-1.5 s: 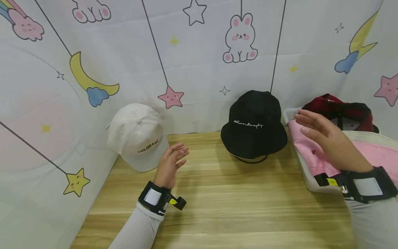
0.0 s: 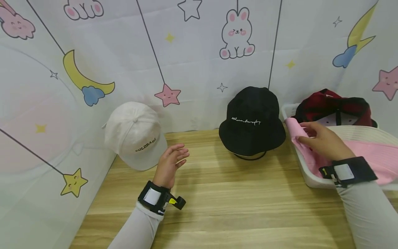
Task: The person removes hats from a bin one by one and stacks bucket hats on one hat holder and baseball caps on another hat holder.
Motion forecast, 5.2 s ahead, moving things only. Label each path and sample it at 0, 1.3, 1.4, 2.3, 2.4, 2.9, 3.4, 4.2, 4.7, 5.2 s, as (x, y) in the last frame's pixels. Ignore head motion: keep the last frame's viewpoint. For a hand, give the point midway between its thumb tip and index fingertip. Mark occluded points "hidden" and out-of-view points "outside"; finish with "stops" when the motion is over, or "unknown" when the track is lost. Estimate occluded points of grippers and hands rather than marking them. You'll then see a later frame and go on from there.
pink bucket hat: (349, 148) (356, 141) (356, 140) (317, 134) (314, 134) (299, 138) (272, 154) (274, 154) (281, 154) (279, 154)
left hand: (180, 147) (190, 139) (192, 138) (205, 127) (207, 127) (226, 133) (244, 144) (235, 153) (236, 161) (236, 158)
right hand: (293, 130) (312, 115) (314, 113) (319, 111) (318, 112) (308, 124) (266, 142) (240, 159) (240, 158) (247, 154)

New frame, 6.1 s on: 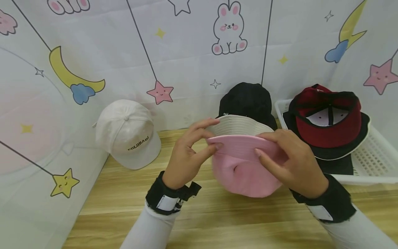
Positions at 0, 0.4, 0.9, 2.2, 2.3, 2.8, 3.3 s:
pink bucket hat: (245, 158) (239, 159) (230, 158) (205, 139) (204, 138) (205, 139) (214, 138)
left hand: (215, 145) (208, 141) (195, 132) (155, 114) (153, 114) (155, 113) (163, 110)
right hand: (253, 146) (255, 147) (255, 146) (255, 141) (254, 143) (257, 145) (262, 135)

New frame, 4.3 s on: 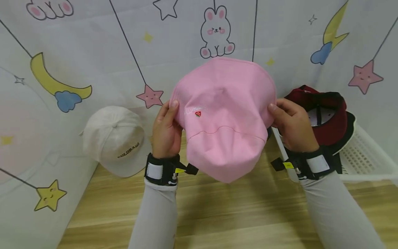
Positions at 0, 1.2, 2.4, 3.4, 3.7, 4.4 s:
pink bucket hat: (224, 119) (235, 99) (233, 102) (234, 108) (234, 110) (235, 112)
white plastic basket: (330, 149) (330, 149) (330, 149) (330, 143) (332, 143) (334, 142)
left hand: (175, 101) (188, 97) (199, 107) (202, 110) (200, 112) (200, 114)
right hand: (261, 106) (272, 88) (266, 96) (262, 107) (259, 108) (258, 111)

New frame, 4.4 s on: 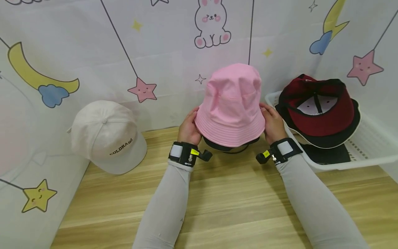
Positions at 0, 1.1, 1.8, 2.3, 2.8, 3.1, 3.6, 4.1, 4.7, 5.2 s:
pink bucket hat: (231, 106) (231, 112) stops
left hand: (195, 109) (199, 116) (200, 118) (198, 117) (191, 118) (187, 117) (184, 113) stops
right hand: (255, 105) (253, 111) (253, 113) (253, 113) (254, 113) (255, 112) (256, 112) (262, 110) (262, 106) (260, 105)

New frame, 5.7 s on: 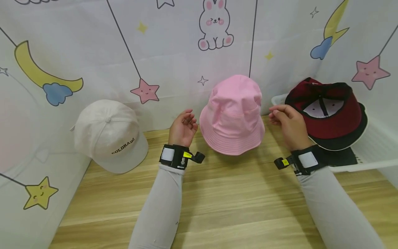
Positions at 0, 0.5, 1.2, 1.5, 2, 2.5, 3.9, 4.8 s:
right hand: (267, 109) (272, 109) (290, 101) (300, 98) (311, 94) (333, 88) (353, 100) (343, 103)

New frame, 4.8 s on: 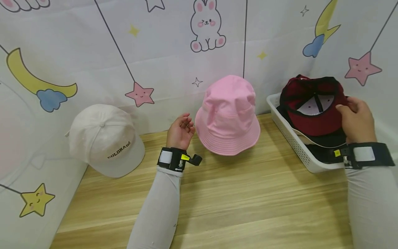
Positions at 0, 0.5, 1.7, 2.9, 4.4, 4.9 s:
dark red baseball cap: (314, 105) (310, 104) (307, 104) (311, 102) (324, 87) (323, 82)
right hand: (336, 99) (326, 110) (320, 115) (328, 111) (336, 105) (332, 101)

